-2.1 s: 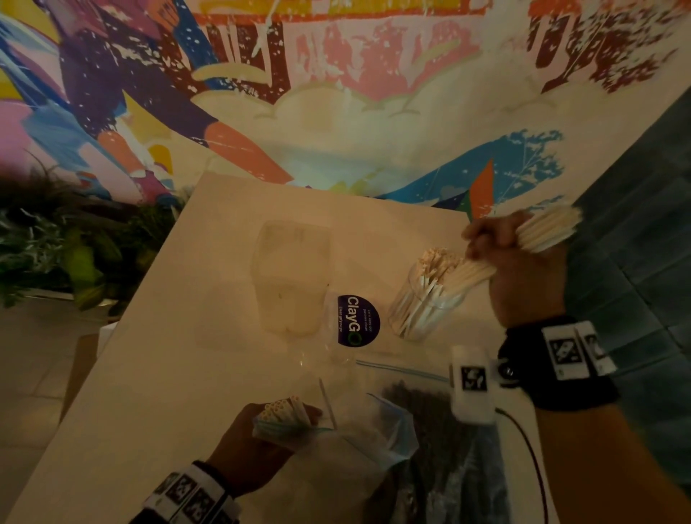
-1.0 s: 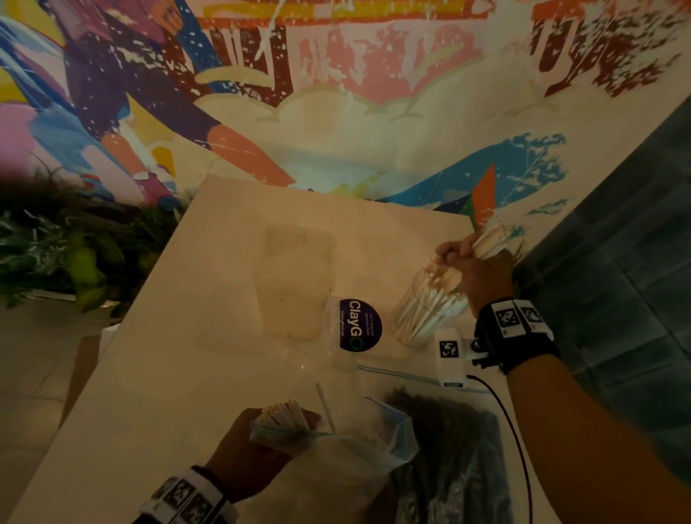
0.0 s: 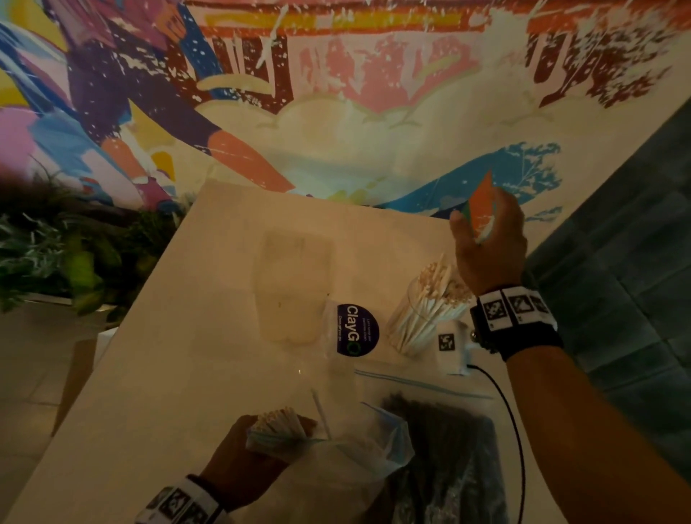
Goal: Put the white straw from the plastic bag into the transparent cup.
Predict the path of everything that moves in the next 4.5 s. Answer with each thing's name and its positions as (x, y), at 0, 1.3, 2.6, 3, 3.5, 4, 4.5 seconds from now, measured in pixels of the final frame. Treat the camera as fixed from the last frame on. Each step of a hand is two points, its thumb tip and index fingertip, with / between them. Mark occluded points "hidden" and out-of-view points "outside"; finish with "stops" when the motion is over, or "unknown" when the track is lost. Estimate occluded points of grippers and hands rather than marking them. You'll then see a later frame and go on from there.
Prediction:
bunch of white straws: hidden hidden (356, 423) (383, 415) (378, 414) (572, 241) (496, 261)
clear zip bag for white straws: (333, 468) (327, 481) (325, 488) (330, 480) (332, 477) (340, 470) (337, 469)
left hand: (305, 449)/(314, 430) (308, 451)/(320, 434) (313, 456)/(323, 437) (319, 457)/(326, 434) (318, 466)/(320, 438) (321, 455)/(322, 435) (312, 456)/(319, 433)
right hand: (457, 214)/(492, 192) (334, 434)/(313, 394) (341, 410)/(335, 414) (365, 370)/(362, 373) (344, 399)/(335, 397) (581, 177)/(577, 230) (495, 208)/(500, 237)

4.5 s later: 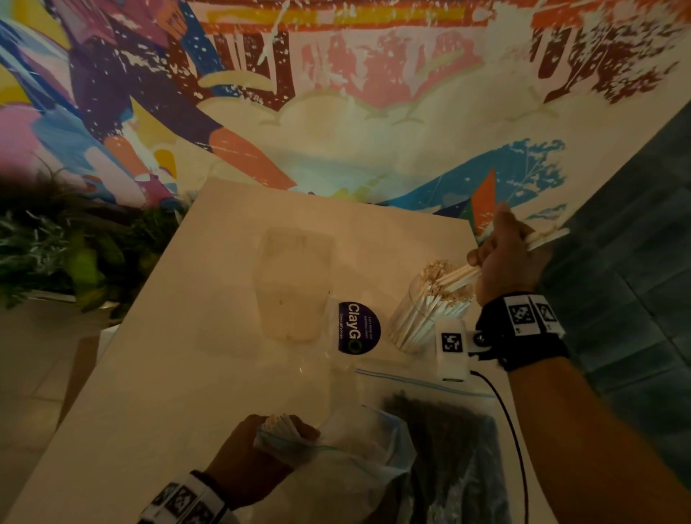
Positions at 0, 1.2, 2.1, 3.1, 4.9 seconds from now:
bunch of white straws: (278, 427) (281, 425) (284, 424) (306, 426) (308, 397)
clear zip bag for white straws: (337, 467) (338, 467) (338, 465) (320, 498) (307, 450)
left hand: (312, 454)/(320, 431) (317, 455)/(319, 431) (316, 450)/(321, 430) (336, 497)/(346, 440) (308, 458)/(318, 437)
right hand: (499, 205)/(503, 234) (463, 219)/(477, 201) (409, 280)/(424, 252) (282, 450)/(282, 426) (304, 468)/(304, 385)

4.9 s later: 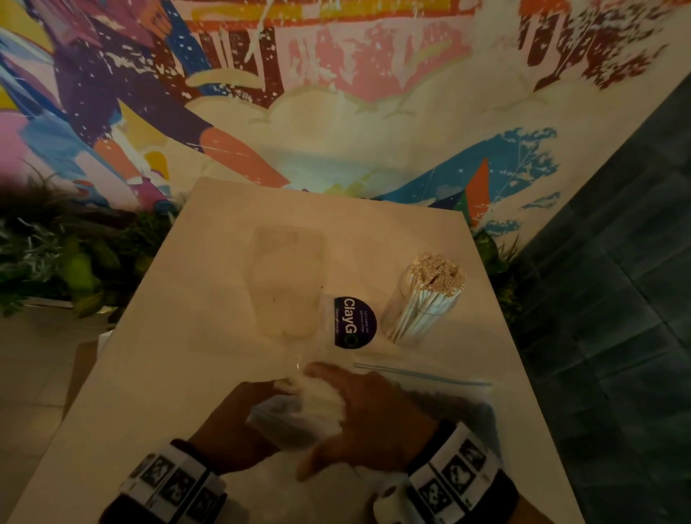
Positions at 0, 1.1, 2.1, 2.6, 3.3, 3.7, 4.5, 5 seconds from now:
bunch of white straws: (302, 391) (414, 380) (409, 368) (419, 379) (411, 383) (411, 381) (407, 439) (569, 244)
clear zip bag for white straws: (302, 443) (286, 425) (282, 424) (292, 431) (281, 445) (281, 439) (271, 433) (266, 367)
left hand: (303, 450)/(313, 430) (212, 339)/(204, 367) (183, 383)/(190, 405) (208, 367)/(221, 379) (194, 396)/(213, 404) (190, 420)/(184, 416) (203, 444)/(176, 425) (414, 313)/(401, 260)
right hand: (299, 461)/(298, 379) (374, 380)/(381, 386) (378, 336)/(377, 352) (379, 352)/(374, 361) (380, 362)/(384, 378) (380, 359)/(385, 372) (366, 459)/(393, 471) (558, 196)/(554, 240)

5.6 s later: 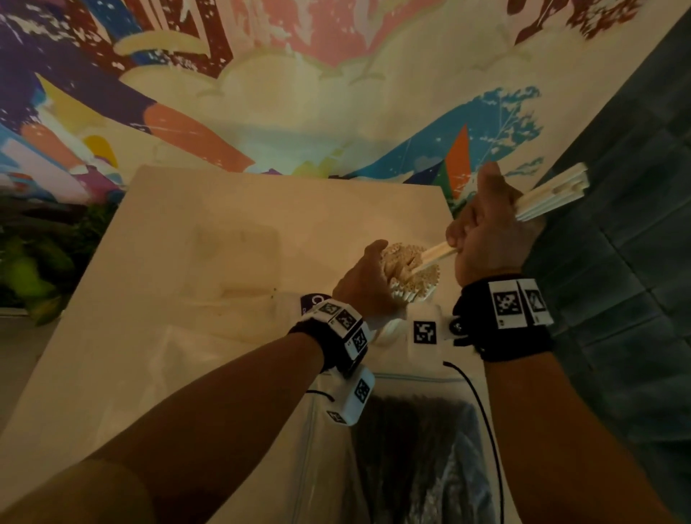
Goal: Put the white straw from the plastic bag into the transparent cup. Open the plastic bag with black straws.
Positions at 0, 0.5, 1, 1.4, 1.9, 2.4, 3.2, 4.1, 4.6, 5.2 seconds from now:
bunch of white straws: (499, 221) (483, 224) (425, 261) hidden hidden hidden hidden hidden hidden hidden
clear zip bag for black straws: (412, 454) (412, 454) (412, 454) (412, 454) (412, 454) (412, 454) (412, 454) (413, 477) (480, 503) outside
bundle of black straws: (416, 461) (416, 461) (416, 461) (416, 461) (416, 461) (416, 461) (416, 461) (409, 486) (470, 506) (362, 520)
left hand: (405, 301)/(387, 241) (426, 311)/(387, 252) (428, 316)/(401, 264) (421, 315)/(391, 256) (415, 312)/(394, 254) (430, 319)/(395, 232) (417, 298)/(405, 238) (377, 386)/(375, 361) (456, 414)/(457, 413) outside/(369, 508)
right hand: (482, 167)/(485, 207) (451, 181)/(462, 230) (402, 241)/(418, 232) (399, 231)/(403, 223) (382, 250)/(385, 224) (406, 243)/(409, 231) (385, 259)/(392, 235) (414, 386)/(419, 361) (492, 397)/(481, 407) (383, 521)/(461, 275)

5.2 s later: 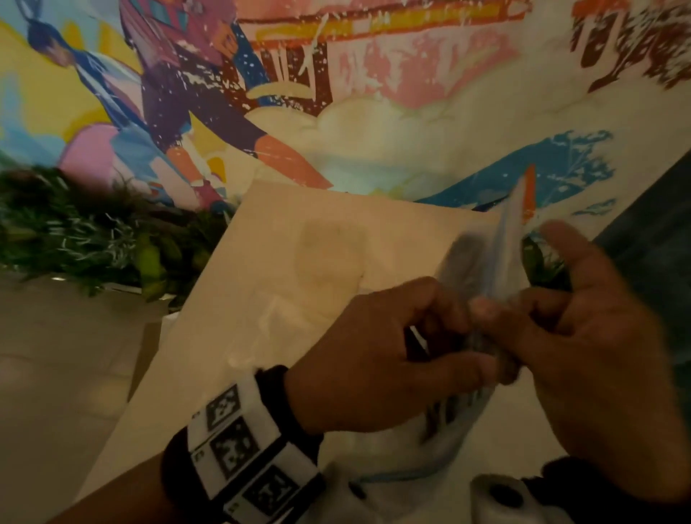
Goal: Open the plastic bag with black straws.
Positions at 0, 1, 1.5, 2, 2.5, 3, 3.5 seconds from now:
clear zip bag for black straws: (453, 367) (296, 379) (302, 380) (297, 387) (300, 393) (301, 391) (290, 392)
bundle of black straws: (453, 362) (291, 380) (303, 389) (294, 395) (296, 404) (302, 396) (294, 340)
left hand: (495, 368)/(466, 333) (315, 302)/(313, 315) (312, 315)/(307, 325) (303, 301)/(306, 317) (297, 304)/(304, 317) (310, 297)/(302, 314) (268, 310)/(282, 330)
right hand: (482, 307)/(526, 217) (310, 320)/(316, 333) (321, 302)/(318, 314) (318, 311)/(312, 323) (329, 313)/(325, 324) (319, 329)/(320, 345) (327, 334)/(338, 359)

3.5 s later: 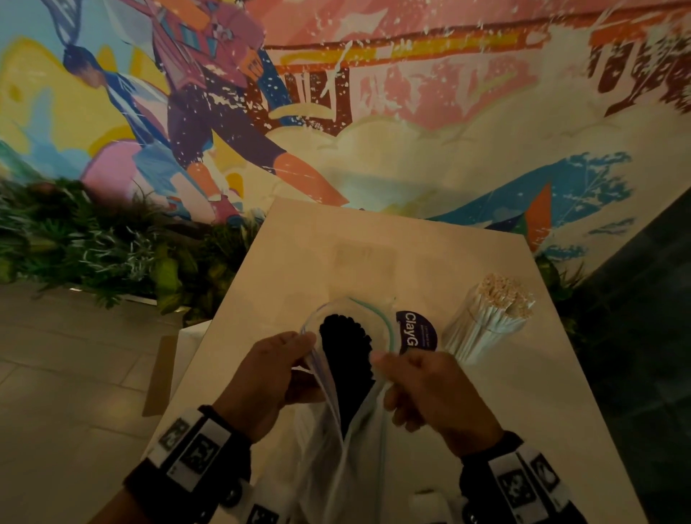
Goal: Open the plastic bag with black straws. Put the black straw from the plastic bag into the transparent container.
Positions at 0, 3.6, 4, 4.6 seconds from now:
clear zip bag for black straws: (345, 421) (318, 451) (321, 453) (328, 465)
bundle of black straws: (345, 367) (315, 390) (301, 390) (322, 401)
left hand: (313, 335)/(325, 354) (295, 489)/(295, 377) (310, 440)/(286, 350) (297, 423)/(301, 391)
right hand: (375, 360)/(385, 386) (333, 432)/(341, 401) (327, 436)/(331, 398) (356, 468)/(376, 348)

